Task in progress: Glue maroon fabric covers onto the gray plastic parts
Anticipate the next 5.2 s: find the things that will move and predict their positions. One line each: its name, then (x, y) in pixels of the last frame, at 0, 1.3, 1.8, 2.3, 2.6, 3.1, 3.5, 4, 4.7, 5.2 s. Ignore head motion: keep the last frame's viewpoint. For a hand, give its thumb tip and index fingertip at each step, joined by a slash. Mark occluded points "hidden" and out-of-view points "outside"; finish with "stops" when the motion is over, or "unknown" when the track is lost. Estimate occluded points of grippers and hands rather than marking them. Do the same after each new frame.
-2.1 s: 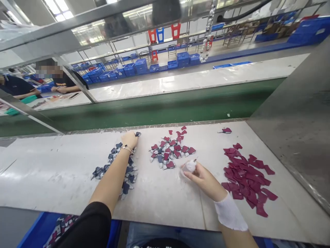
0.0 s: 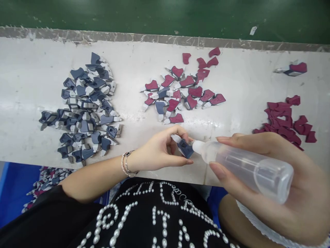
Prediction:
clear glue bottle: (246, 169) (252, 192) (240, 179) (248, 179) (249, 175) (257, 182) (263, 147) (220, 132) (209, 129) (209, 129)
gray plastic part: (184, 147) (183, 145) (183, 147) (182, 144) (183, 146) (184, 149) (182, 151) (171, 157) (179, 155) (181, 142)
left hand: (195, 164)/(187, 143) (190, 160)/(186, 142) (194, 163)/(187, 144) (189, 156)/(185, 140) (191, 160)/(186, 142) (195, 167)/(187, 144) (190, 182)/(181, 146) (161, 203)/(168, 149) (184, 183)/(179, 149) (188, 165)/(180, 139)
right hand: (210, 162)/(222, 151) (213, 183)/(222, 167) (208, 176)/(215, 159) (212, 172)/(221, 161) (212, 169)/(222, 158) (226, 180)/(225, 155) (236, 147)/(259, 136) (208, 131)/(219, 126) (235, 147)/(243, 133) (240, 152)/(237, 145)

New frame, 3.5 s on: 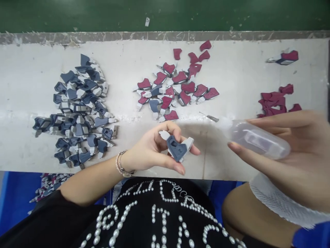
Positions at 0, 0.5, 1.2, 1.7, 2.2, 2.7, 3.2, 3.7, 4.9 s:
clear glue bottle: (255, 138) (213, 126) (202, 124) stops
gray plastic part: (177, 147) (166, 154) (174, 152) (176, 139) (180, 141) (178, 151) (177, 152) (181, 137) (185, 148)
maroon fabric cover: hidden hidden hidden (229, 154) (226, 152) (222, 152) (224, 150) (197, 158) (187, 151)
left hand: (185, 178)/(176, 143) (157, 200)/(163, 147) (179, 179)/(172, 146) (185, 161)/(175, 136) (188, 155)/(179, 136) (188, 175)/(173, 144) (189, 176)/(173, 145) (188, 148)/(180, 137) (192, 161)/(189, 153)
right hand: (230, 140)/(251, 128) (203, 127)/(213, 121) (231, 140)/(239, 126) (237, 145)/(234, 138) (225, 149)/(225, 148) (220, 154)/(227, 152) (232, 156)/(220, 153) (200, 157)/(190, 152) (194, 149)/(199, 150)

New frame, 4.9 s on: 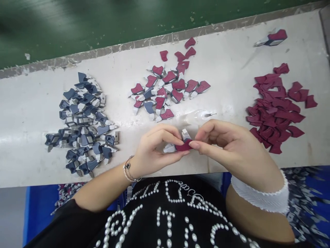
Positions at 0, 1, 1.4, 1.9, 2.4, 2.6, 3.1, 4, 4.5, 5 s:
gray plastic part: (180, 143) (181, 146) (187, 138) (188, 150) (180, 177) (180, 185) (178, 182) (168, 186) (141, 124) (141, 124)
maroon fabric cover: (183, 145) (184, 151) (189, 144) (189, 156) (182, 186) (181, 193) (179, 189) (169, 193) (141, 122) (141, 122)
gray plastic part with maroon cover: hidden hidden hidden (69, 170) (69, 170) (69, 170) (69, 170) (69, 170) (68, 169) (60, 184)
left hand: (189, 154)/(183, 146) (191, 161)/(182, 153) (189, 153)/(184, 151) (183, 169)/(182, 165) (177, 225)/(179, 204) (178, 223)/(183, 209) (190, 209)/(186, 199) (185, 220)/(179, 208) (78, 165)/(71, 161) (76, 180)/(78, 175)
right hand: (188, 142)/(195, 143) (193, 144)/(188, 150) unknown

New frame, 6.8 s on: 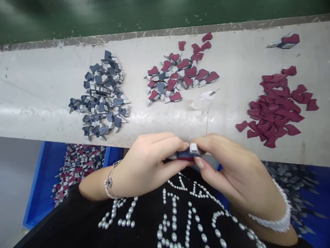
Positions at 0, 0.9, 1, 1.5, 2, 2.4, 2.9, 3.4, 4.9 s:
gray plastic part with maroon cover: (189, 152) (183, 155) (184, 151) (181, 148) (183, 160) (182, 148) (185, 151) (183, 153) (179, 157)
left hand: (190, 160)/(183, 155) (191, 162)/(187, 158) (192, 159)/(187, 155) (187, 158)/(188, 145) (192, 170)/(193, 156) (193, 159)/(194, 144) (192, 162)/(196, 147) (192, 163)/(196, 149) (192, 167)/(191, 152)
right hand: (197, 154)/(194, 161) (195, 160)/(192, 170) (195, 157)/(193, 165) (194, 155)/(186, 149) (192, 165)/(193, 173) (198, 154)/(192, 152) (201, 157)/(191, 145) (197, 161)/(184, 151) (194, 165)/(184, 149)

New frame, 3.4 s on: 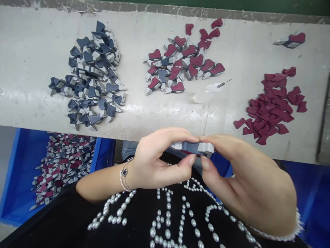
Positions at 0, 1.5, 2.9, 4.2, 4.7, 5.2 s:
gray plastic part with maroon cover: (193, 147) (185, 150) (188, 152) (295, 87) (280, 45) (280, 45)
left hand: (197, 159)/(205, 143) (196, 163)/(196, 147) (191, 157)/(190, 151) unknown
right hand: (202, 156)/(191, 145) (198, 160)/(189, 142) (201, 158)/(201, 165) (295, 79)/(293, 76) (262, 68)/(262, 65) (193, 95)/(193, 91)

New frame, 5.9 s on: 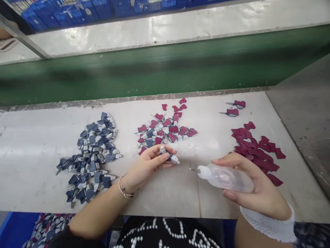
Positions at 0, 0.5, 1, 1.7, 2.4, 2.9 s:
clear glue bottle: (228, 178) (230, 180) (226, 178) (214, 172) (221, 185) (203, 187)
gray plastic part: (169, 156) (166, 168) (169, 173) (170, 174) (176, 175) (175, 177)
left hand: (168, 155)/(172, 149) (169, 163)/(176, 156) (177, 184)/(173, 163) (174, 182)/(172, 171) (182, 196)/(179, 172) (183, 194)/(178, 174)
right hand: (218, 183)/(213, 165) (228, 198)/(209, 171) (219, 188)/(205, 172) (210, 187)/(200, 167) (197, 187)/(203, 176) (183, 185)/(192, 176)

